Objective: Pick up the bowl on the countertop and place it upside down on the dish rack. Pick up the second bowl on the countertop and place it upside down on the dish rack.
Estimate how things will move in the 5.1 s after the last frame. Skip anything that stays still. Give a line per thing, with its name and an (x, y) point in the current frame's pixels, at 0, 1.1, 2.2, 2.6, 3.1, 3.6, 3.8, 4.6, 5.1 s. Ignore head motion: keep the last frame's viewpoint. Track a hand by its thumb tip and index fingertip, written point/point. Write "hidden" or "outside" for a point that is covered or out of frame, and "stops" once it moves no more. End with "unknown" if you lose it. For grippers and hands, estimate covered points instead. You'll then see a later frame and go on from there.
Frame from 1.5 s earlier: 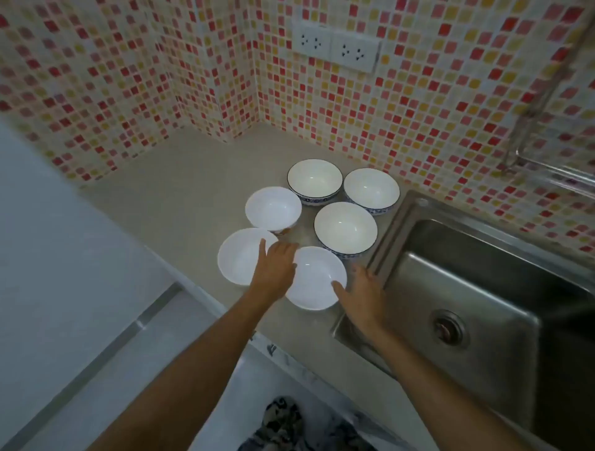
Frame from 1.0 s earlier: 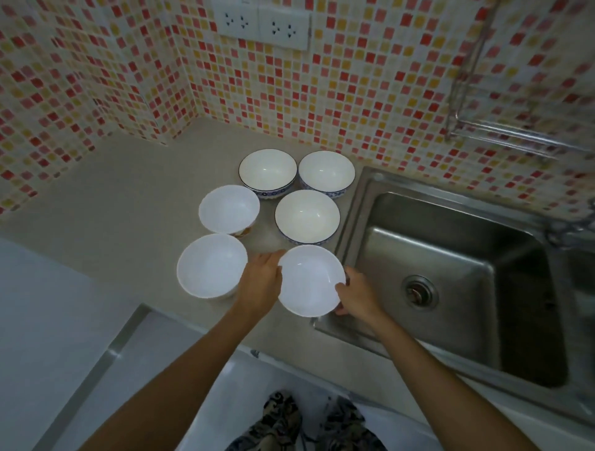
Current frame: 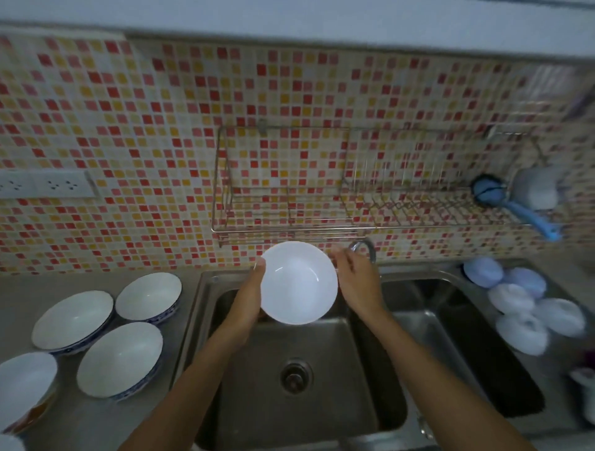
white bowl with bear print: (297, 283) (323, 205) (318, 210) (321, 203) stops
white bowl with colorful floral print: (9, 444) (9, 444) (9, 444) (9, 444) (9, 444) (9, 444) (9, 444) outside (17, 448)
left hand: (277, 257)/(278, 257) (331, 225)/(325, 184) (322, 217)/(321, 205) (325, 220)/(322, 195) (324, 219)/(320, 195) (294, 249)/(292, 222) (245, 281)/(238, 251) outside outside
right hand: (337, 248)/(328, 263) (349, 237)/(349, 220) (347, 237)/(350, 220) (348, 236)/(351, 220) (348, 237)/(351, 223) (312, 271)/(324, 243) (255, 304)/(264, 273) outside (50, 437)/(53, 436)

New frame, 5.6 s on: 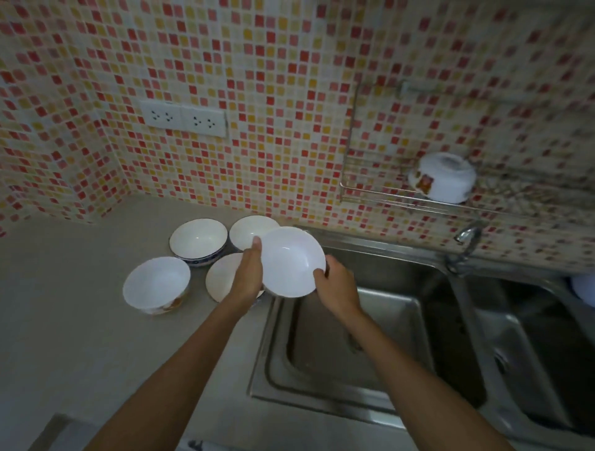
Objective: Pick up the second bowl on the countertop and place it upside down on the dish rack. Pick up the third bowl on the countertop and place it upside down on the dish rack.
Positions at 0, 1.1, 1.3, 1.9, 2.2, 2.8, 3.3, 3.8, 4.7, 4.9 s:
white bowl with colorful floral print: (291, 261) (408, 153) (396, 161) (388, 167) (381, 173) (369, 166) stops
white bowl with cartoon print: (157, 285) (157, 285) (157, 285) (157, 285) (157, 285) (157, 285) (157, 285) (157, 285) (153, 284) (164, 271)
left hand: (260, 238)/(262, 241) (420, 169)/(409, 132) (411, 184)/(407, 146) (404, 190)/(402, 153) (391, 182)/(397, 165) (400, 183)/(391, 175) (398, 199)/(387, 178) (274, 252)/(259, 229) (121, 294)/(125, 291) (129, 273)/(131, 272)
right hand: (318, 269)/(316, 261) (449, 204)/(449, 192) (445, 206)/(449, 191) (441, 207)/(448, 191) (441, 206)/(446, 192) (444, 204)/(441, 197) (433, 215)/(446, 196) (299, 271)/(308, 247) (182, 279)/(190, 285) (191, 270)/(198, 274)

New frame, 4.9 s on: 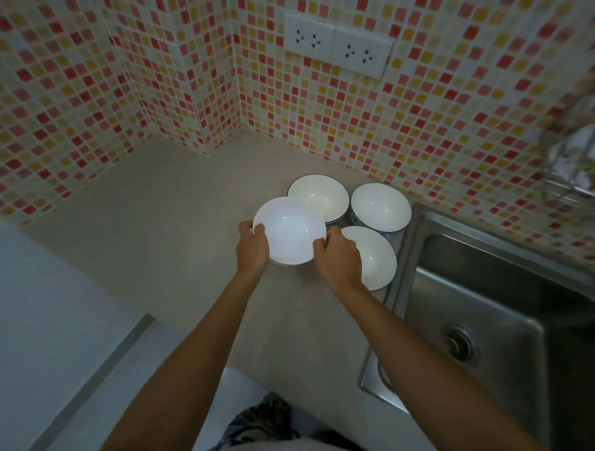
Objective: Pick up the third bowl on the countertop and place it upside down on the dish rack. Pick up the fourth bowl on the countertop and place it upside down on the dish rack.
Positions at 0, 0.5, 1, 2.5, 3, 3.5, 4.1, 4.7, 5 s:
white bowl with cartoon print: (289, 231) (441, 238) outside outside outside outside stops
blue-patterned white bowl: (372, 258) (372, 258) (372, 258) (372, 258) (372, 258) (372, 258) (372, 258) (372, 258) (359, 259)
left hand: (259, 227)/(256, 224) (430, 208)/(415, 209) outside outside outside outside outside (339, 253)/(324, 238) (329, 261)/(321, 257)
right hand: (320, 238)/(325, 243) (494, 265)/(496, 250) outside outside outside outside outside (397, 267)/(416, 255) (376, 272)/(386, 263)

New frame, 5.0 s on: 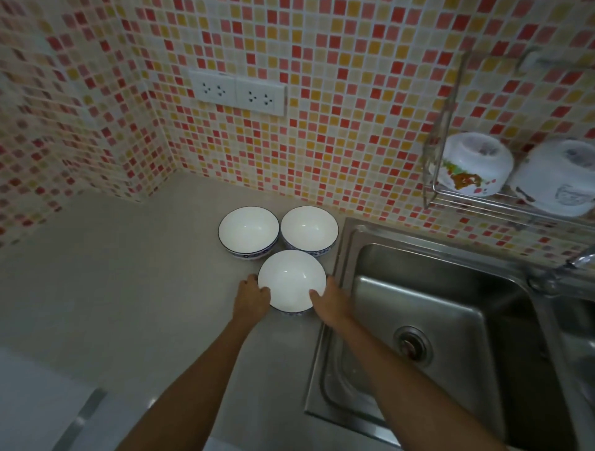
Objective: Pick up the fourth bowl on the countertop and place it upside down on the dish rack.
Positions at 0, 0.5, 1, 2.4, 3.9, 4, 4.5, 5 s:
blue-patterned white bowl: (292, 281) (321, 276) (408, 259) (575, 102) (492, 165) (490, 165) (487, 168) (480, 165)
left hand: (265, 288)/(260, 285) (295, 277)/(292, 269) (378, 240)/(368, 239) outside/(588, 75) (503, 197)/(522, 142) (503, 198)/(521, 143) (506, 187)/(510, 148) (509, 184)/(500, 160)
right hand: (311, 291)/(323, 280) (350, 293)/(351, 281) (457, 267)/(450, 262) (572, 225)/(574, 211) (569, 226)/(573, 212) (572, 224)/(572, 212) (574, 227)/(570, 213) (572, 193)/outside

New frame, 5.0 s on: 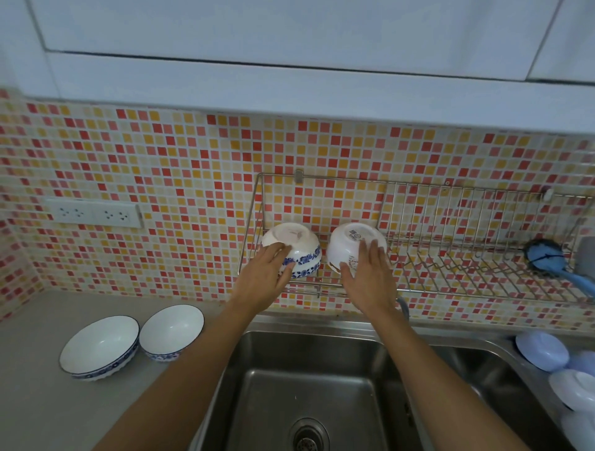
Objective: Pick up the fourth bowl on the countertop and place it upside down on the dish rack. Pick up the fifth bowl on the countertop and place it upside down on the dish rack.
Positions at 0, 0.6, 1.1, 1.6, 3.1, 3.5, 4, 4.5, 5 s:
blue-patterned white bowl: (171, 332) (171, 332) (171, 332) (173, 330) (289, 287) (326, 227) (364, 206) (358, 244) (356, 248)
left hand: (292, 262)/(289, 245) (250, 340)/(244, 307) (152, 346)/(149, 338) (159, 345)/(160, 339) (244, 267)/(263, 262) (299, 203)/(302, 205) (376, 222)/(364, 183) (362, 269)/(372, 232) (360, 277)/(374, 237)
right hand: (344, 262)/(365, 239) (309, 317)/(331, 289) (183, 347)/(215, 329) (190, 350)/(199, 341) (381, 269)/(395, 259) (390, 275)/(402, 264) stops

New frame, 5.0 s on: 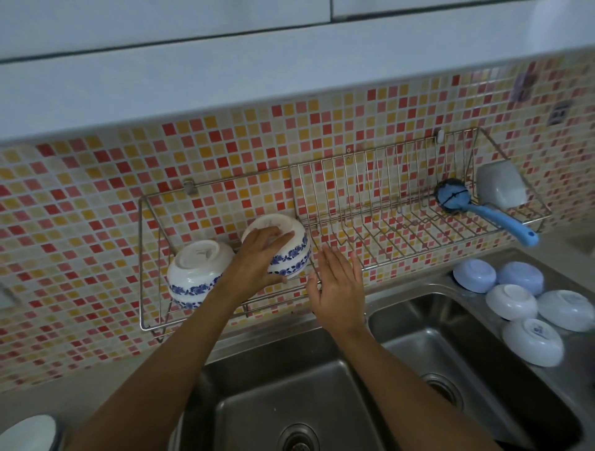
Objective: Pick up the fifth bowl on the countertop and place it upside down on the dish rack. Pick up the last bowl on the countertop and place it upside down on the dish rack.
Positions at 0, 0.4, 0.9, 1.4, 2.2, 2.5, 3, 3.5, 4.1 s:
white bowl with dark blue bands: (30, 435) (30, 435) (30, 435) (30, 435) (30, 435) outside (51, 445) (72, 382) (147, 269)
left hand: (287, 278)/(288, 231) (267, 266)/(263, 234) (217, 273)/(212, 252) (183, 359)/(174, 324) outside outside outside outside (57, 271)/(64, 264)
right hand: (313, 271)/(321, 252) (312, 272)/(320, 253) (313, 272)/(322, 255) (256, 353)/(273, 314) outside/(76, 434) outside outside (77, 420)/(92, 399) (251, 290)/(262, 277)

